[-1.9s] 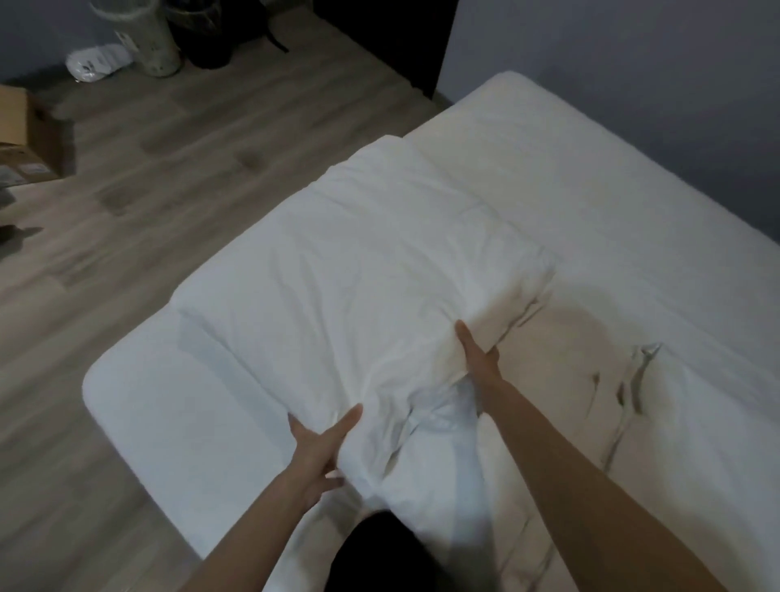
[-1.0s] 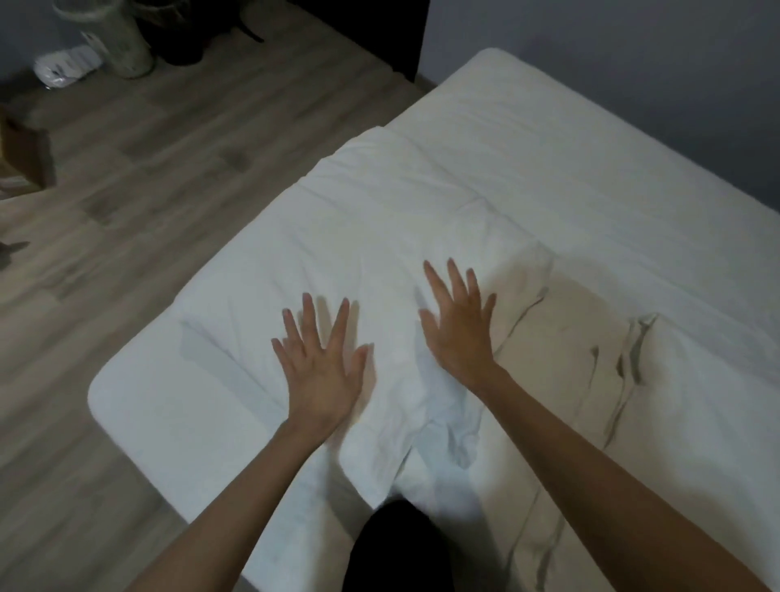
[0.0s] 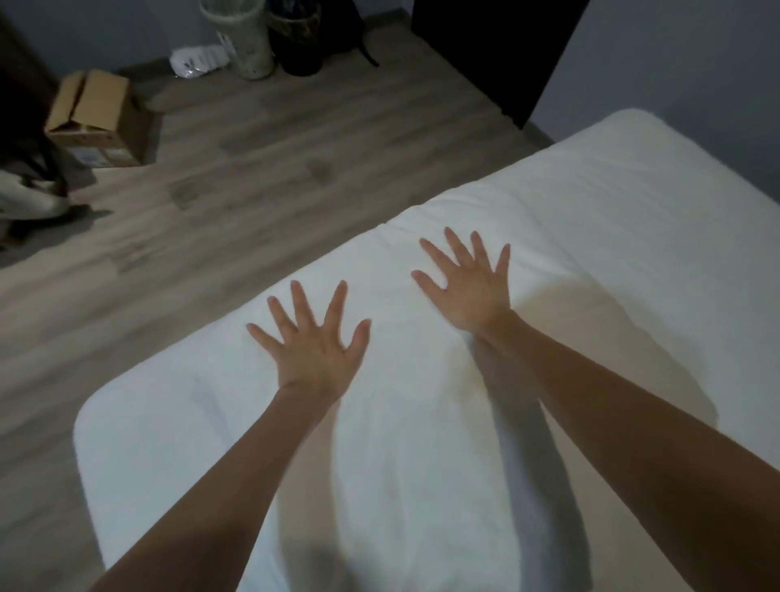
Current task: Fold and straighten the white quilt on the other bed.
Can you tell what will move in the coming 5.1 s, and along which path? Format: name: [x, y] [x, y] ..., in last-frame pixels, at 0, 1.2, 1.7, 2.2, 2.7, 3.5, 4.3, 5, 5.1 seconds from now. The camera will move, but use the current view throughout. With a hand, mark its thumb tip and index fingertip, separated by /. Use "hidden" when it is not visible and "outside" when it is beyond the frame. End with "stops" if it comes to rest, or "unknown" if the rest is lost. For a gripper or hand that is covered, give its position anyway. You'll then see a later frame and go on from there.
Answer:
white quilt: [475, 421] [568, 586] outside outside [573, 574] [555, 560] [568, 540] stops
left hand: [363, 321]/[336, 282] [650, 582]/[659, 534] outside outside outside outside outside outside outside
right hand: [420, 269]/[428, 240] outside outside outside outside outside outside outside outside

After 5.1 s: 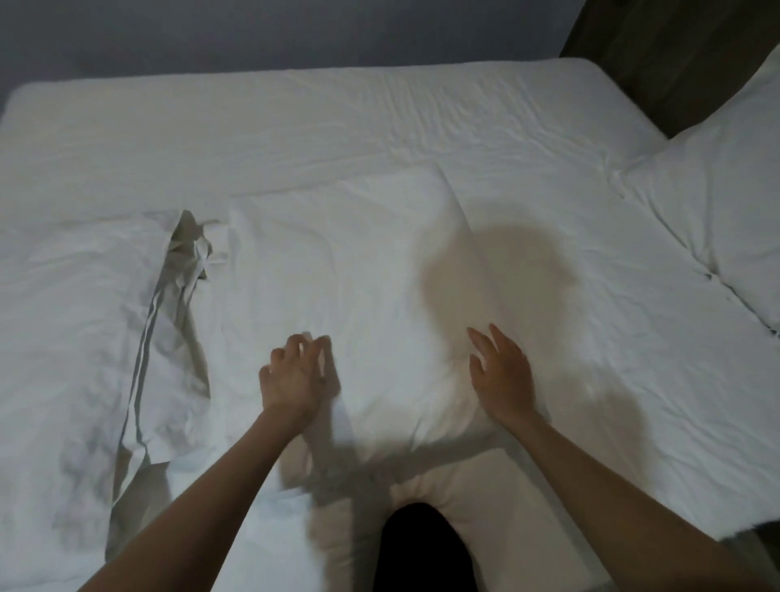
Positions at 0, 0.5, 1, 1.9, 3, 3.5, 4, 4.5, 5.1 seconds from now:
white quilt: [262, 342] [297, 339] [304, 337] [106, 345] outside outside outside outside outside
left hand: [320, 366]/[322, 331] [339, 302]/[302, 276] [330, 311]/[293, 282] outside outside outside outside outside outside
right hand: [473, 358]/[470, 334] [446, 271]/[486, 260] [455, 268]/[484, 282] outside outside outside outside outside outside

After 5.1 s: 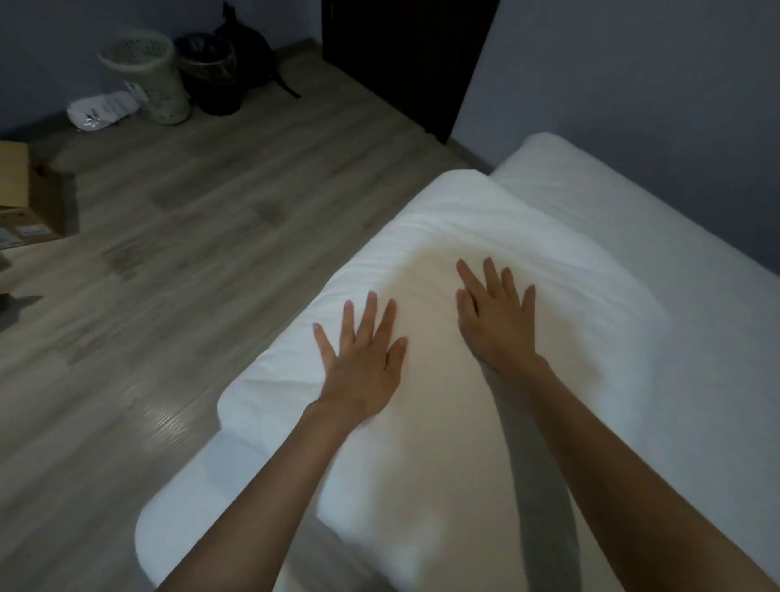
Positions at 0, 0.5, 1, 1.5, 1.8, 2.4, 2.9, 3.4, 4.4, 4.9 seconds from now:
white quilt: [457, 372] [460, 365] [468, 366] [481, 385] [474, 395] [476, 397] [476, 397] [478, 386] [471, 374] [486, 392]
left hand: [399, 333]/[388, 293] [493, 258]/[489, 230] [517, 247]/[518, 223] [461, 361]/[448, 305] [413, 430]/[403, 353] [355, 472]/[364, 401] [390, 373]/[383, 318] [438, 287]/[390, 238] [425, 286]/[396, 265] [441, 274]/[392, 271]
right hand: [465, 290]/[465, 260] [568, 295]/[586, 281] [579, 287]/[595, 273] [498, 382]/[540, 351] [467, 480]/[535, 447] [455, 571]/[524, 528] [544, 515]/[597, 500] [571, 385]/[645, 416] [550, 365]/[608, 400] [607, 390]/[635, 423]

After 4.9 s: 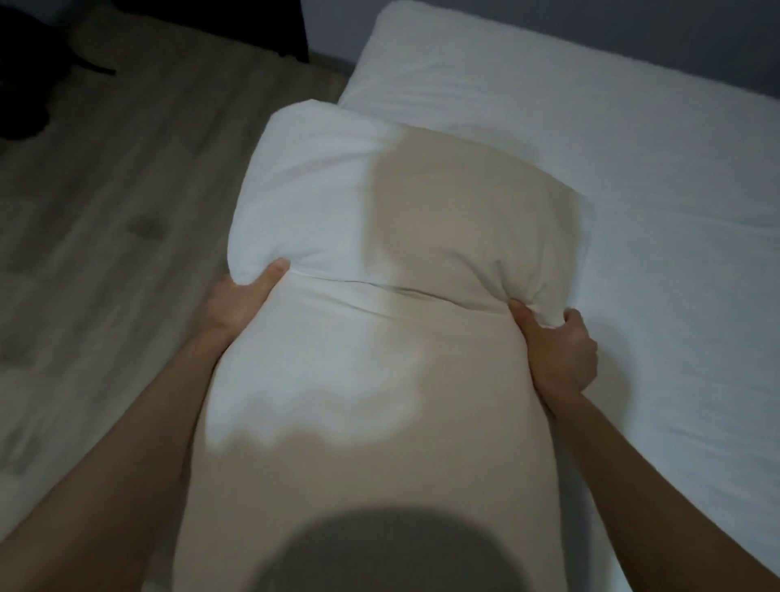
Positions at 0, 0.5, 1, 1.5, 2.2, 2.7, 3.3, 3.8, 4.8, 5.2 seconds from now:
white quilt: [396, 354] [425, 473] outside outside outside outside outside outside outside outside
left hand: [281, 253]/[240, 267] [249, 396]/[214, 389] outside unknown
right hand: [515, 299]/[558, 315] [609, 404]/[650, 400] outside unknown

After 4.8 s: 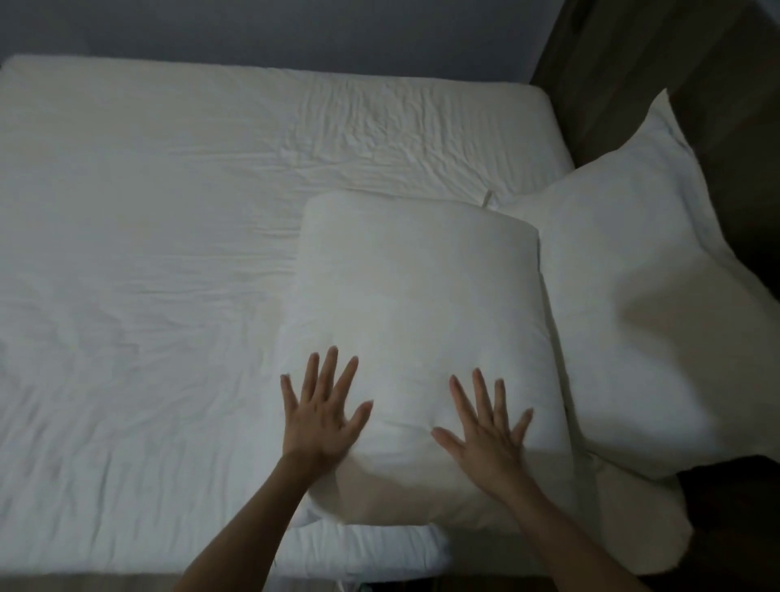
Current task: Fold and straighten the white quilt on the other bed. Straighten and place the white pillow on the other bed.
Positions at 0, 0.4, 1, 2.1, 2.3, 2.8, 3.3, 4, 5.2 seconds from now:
white pillow: [658, 305] [658, 305] [618, 304] [646, 449] [625, 430] [601, 417] [649, 480] outside outside
left hand: [367, 402]/[350, 358] [364, 395]/[355, 362] [538, 400]/[527, 365] outside [778, 466]/outside [723, 428]/outside [751, 468]/outside outside unknown
right hand: [438, 427]/[457, 378] [481, 417]/[484, 385] [755, 373]/outside outside outside outside outside outside unknown

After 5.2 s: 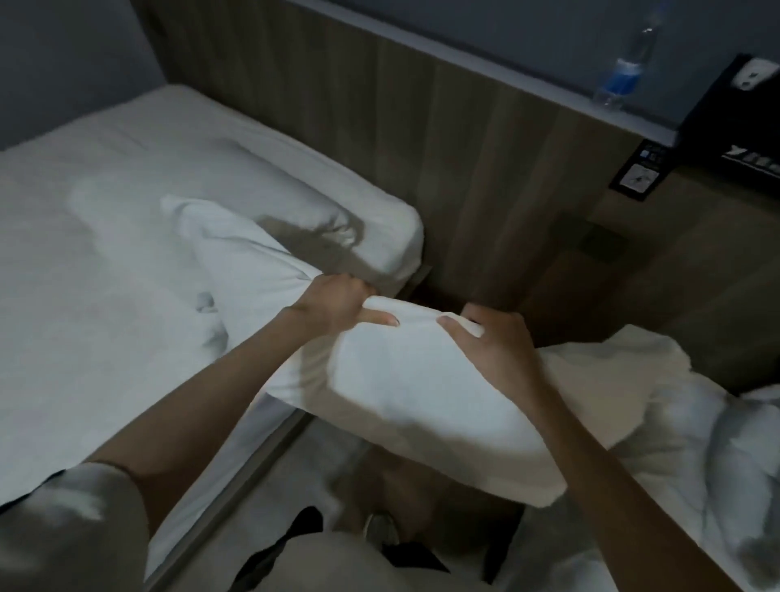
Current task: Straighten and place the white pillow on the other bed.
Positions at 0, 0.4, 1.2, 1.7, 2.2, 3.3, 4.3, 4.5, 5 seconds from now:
white quilt: [207, 195] [207, 195] [207, 195] [207, 195] [207, 195] [197, 217] [184, 212] [184, 212] [208, 224]
white pillow: [420, 385] [247, 368] outside stops
left hand: [402, 322]/[369, 309] [69, 351]/[13, 356] outside outside [143, 281]/[124, 283] [131, 257]/[107, 262] [138, 244]/[118, 239] [128, 223]/[94, 228] [130, 217]/[89, 249]
right hand: [440, 317]/[466, 337] [103, 339]/[153, 353] outside [83, 296]/[84, 278] [239, 260]/[228, 246] [192, 247]/[177, 246] [210, 222]/[218, 225] [210, 197]/[218, 187] [222, 185]/[249, 168]

